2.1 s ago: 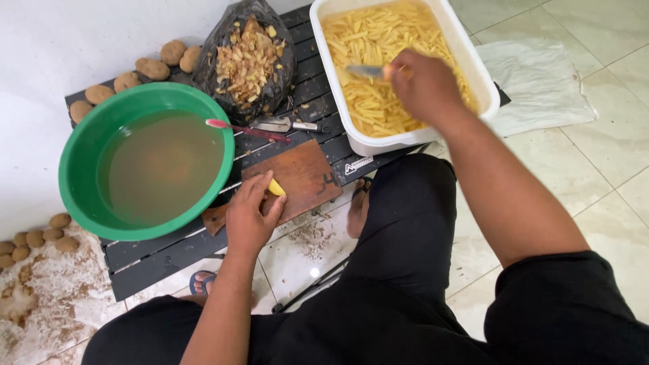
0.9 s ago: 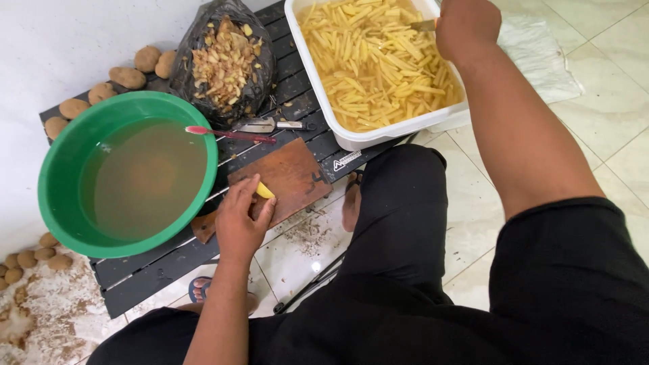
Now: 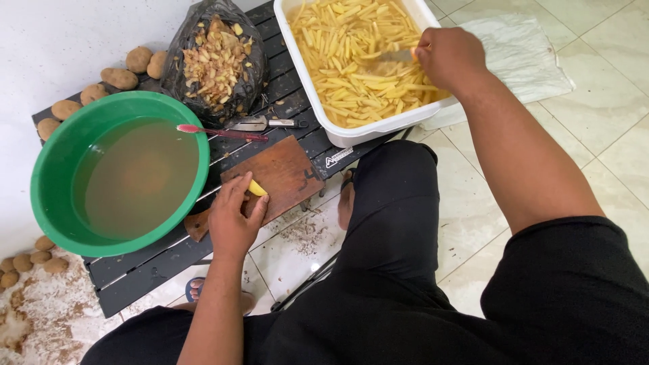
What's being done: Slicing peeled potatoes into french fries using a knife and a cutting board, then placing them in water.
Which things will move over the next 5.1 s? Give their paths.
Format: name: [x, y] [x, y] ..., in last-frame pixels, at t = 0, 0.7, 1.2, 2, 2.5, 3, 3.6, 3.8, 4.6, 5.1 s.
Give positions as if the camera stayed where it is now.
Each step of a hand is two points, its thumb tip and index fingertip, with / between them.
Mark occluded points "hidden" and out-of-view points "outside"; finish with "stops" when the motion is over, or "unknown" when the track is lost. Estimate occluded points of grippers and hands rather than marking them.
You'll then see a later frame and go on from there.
orange-handled knife: [409, 55] [375, 34] [285, 196] [287, 185] [290, 188] [288, 189] [281, 189] [288, 189] [288, 190] [300, 184]
oval potato slice: hidden hidden hidden hidden hidden hidden hidden hidden [273, 168] [287, 158]
left hand: [264, 199]/[250, 173] [262, 197]/[250, 173] [268, 196]/[248, 176] [271, 197]/[266, 187] [274, 196]/[272, 187] [271, 196]/[269, 187] [270, 196]/[266, 187] [272, 197]/[269, 187] [269, 196]/[256, 182] [266, 198]/[262, 191]
right hand: [420, 49]/[423, 53] [388, 49]/[384, 29] [309, 213]/[287, 185] [311, 197]/[291, 185] [312, 196]/[292, 189] [307, 196]/[283, 191] [298, 196]/[271, 189] [309, 197]/[280, 191] [305, 200]/[290, 189] [314, 191]/[298, 179]

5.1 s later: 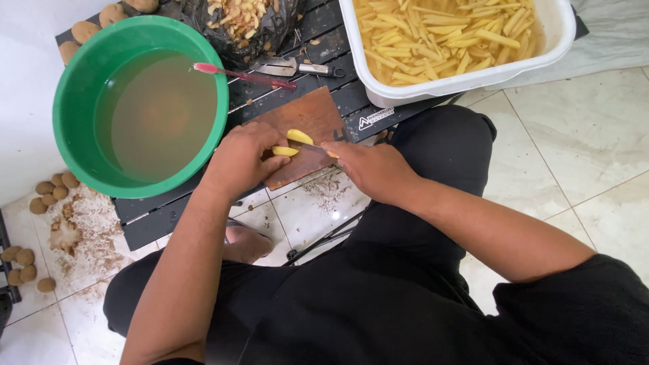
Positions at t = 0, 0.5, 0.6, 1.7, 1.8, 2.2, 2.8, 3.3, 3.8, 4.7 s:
orange-handled knife: [324, 151] [324, 147] [324, 149] [316, 148] [315, 148] [313, 150] [309, 152] [309, 156] [319, 169] [337, 164]
right hand: [339, 160]/[323, 144] [341, 159]/[335, 149] [339, 156]/[338, 152] [345, 158]/[320, 144] [344, 161]/[321, 148] [343, 158]/[316, 146] [325, 161]/[307, 154] [330, 171]/[312, 158] [338, 176]/[320, 165] [354, 172]/[336, 156]

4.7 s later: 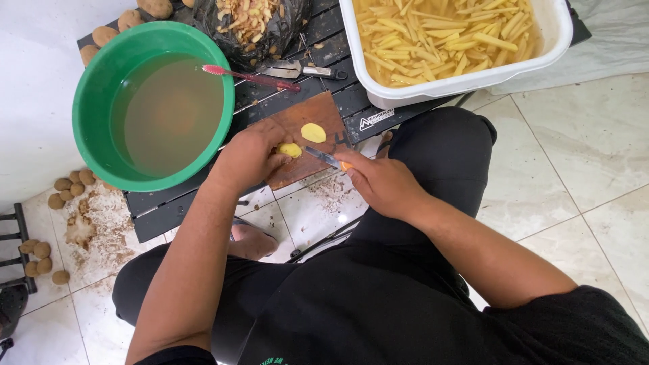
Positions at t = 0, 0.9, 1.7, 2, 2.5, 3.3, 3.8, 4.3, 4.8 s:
orange-handled knife: [337, 162] [329, 174] [321, 190] [324, 182] [320, 175] [317, 182] [315, 158] [309, 157] [303, 159]
right hand: [352, 170]/[336, 154] [343, 190]/[330, 169] [331, 212]/[321, 185] [335, 205]/[324, 179] [332, 199]/[322, 174] [329, 206]/[319, 179] [343, 174]/[321, 155] [337, 172]/[311, 156] [332, 173]/[307, 161]

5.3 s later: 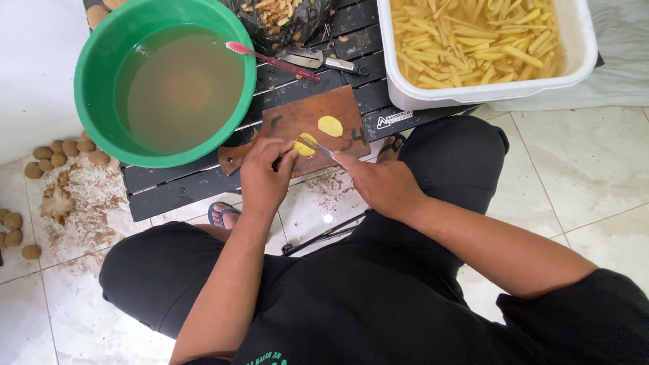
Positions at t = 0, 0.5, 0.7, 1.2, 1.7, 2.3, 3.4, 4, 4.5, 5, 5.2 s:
orange-handled knife: [331, 154] [319, 154] [316, 153] [330, 163] [317, 160] [312, 161] [355, 154] [321, 154] [299, 157] [311, 171] [309, 166]
oval potato slice: [331, 126] [331, 126] [331, 126] [331, 126] [331, 126] [331, 126] [291, 125] [287, 154] stops
left hand: [294, 149]/[292, 142] [295, 151]/[292, 144] [294, 150]/[291, 146] [294, 150]/[291, 143] [293, 151]/[290, 146] [292, 152]/[290, 147] [290, 131]/[294, 121] [284, 159]/[279, 138] [288, 162]/[282, 148] stops
right hand: [353, 171]/[334, 157] [342, 172]/[325, 155] [338, 171]/[324, 159] [349, 177]/[332, 156] [339, 181]/[330, 169] [336, 181]/[322, 169] [368, 174]/[358, 154] [338, 181]/[325, 160] [313, 180]/[307, 164] [330, 202]/[320, 176] [327, 195]/[316, 171]

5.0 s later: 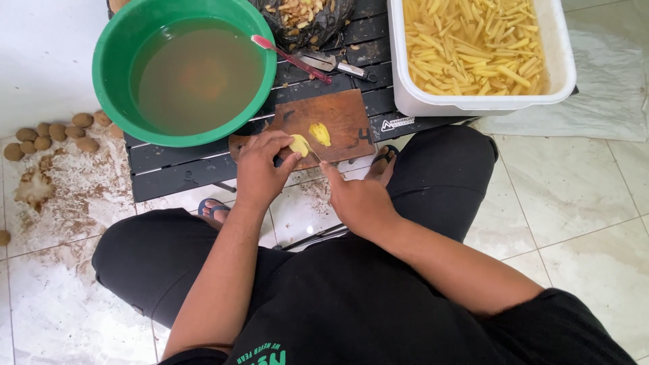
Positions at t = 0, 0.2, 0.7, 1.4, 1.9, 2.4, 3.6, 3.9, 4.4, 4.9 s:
orange-handled knife: [320, 162] [321, 156] [304, 152] [314, 157] [312, 153] [304, 156] [505, 94] [521, 88] [446, 106] [534, 67]
wooden cutting board: [322, 130] [322, 130] [322, 130] [322, 130] [322, 130] [322, 130] [305, 143] [329, 121] [427, 50] [390, 85]
peeled potato piece: [319, 134] [319, 134] [319, 134] [319, 134] [319, 134] [319, 134] [313, 147] [340, 124] [450, 51] hidden
oval potato slice: [299, 145] [299, 145] [299, 141] [302, 146] [300, 142] [300, 142] [297, 165] [320, 147] [429, 72] hidden
left hand: [297, 155]/[292, 140] [299, 155]/[291, 142] [297, 154]/[292, 142] [299, 154]/[294, 145] [298, 153]/[287, 142] [295, 153]/[287, 142] [263, 192]/[246, 169] [283, 177]/[262, 148] [370, 101]/[357, 72] [339, 136]/[323, 109]
right hand: [336, 193]/[330, 168] [335, 185]/[327, 161] [321, 179]/[308, 154] [329, 190]/[320, 162] [324, 182]/[316, 155] [324, 185]/[307, 158] [514, 106]/[506, 92] [524, 105]/[525, 81] [486, 132]/[470, 111] [548, 91]/[543, 63]

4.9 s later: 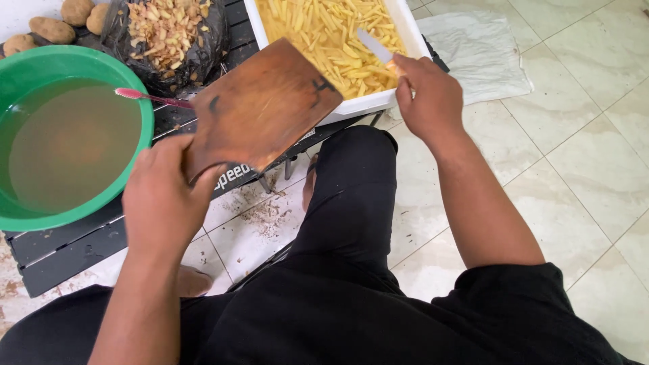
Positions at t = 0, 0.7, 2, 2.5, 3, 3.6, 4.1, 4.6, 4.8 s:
orange-handled knife: [389, 61] [340, 47] [218, 147] stops
wooden cutting board: [266, 105] [233, 157] [225, 158] stops
red toothbrush: [164, 100] [164, 100] [164, 100] [173, 103] [173, 106] [199, 107] [198, 106] [195, 113] [192, 115]
left hand: [224, 169]/[199, 147] [199, 210]/[179, 190] [179, 197]/[175, 202] [208, 197]/[195, 201] [202, 186]/[194, 178] [204, 189]/[198, 180] stops
right hand: [405, 80]/[395, 56] [353, 44]/[369, 65] [219, 137]/[230, 136] [196, 119]/[196, 106] [193, 116]/[192, 127] [200, 100]/[206, 128] [207, 118]/[208, 126] [207, 124]/[207, 133] [204, 124]/[206, 135]

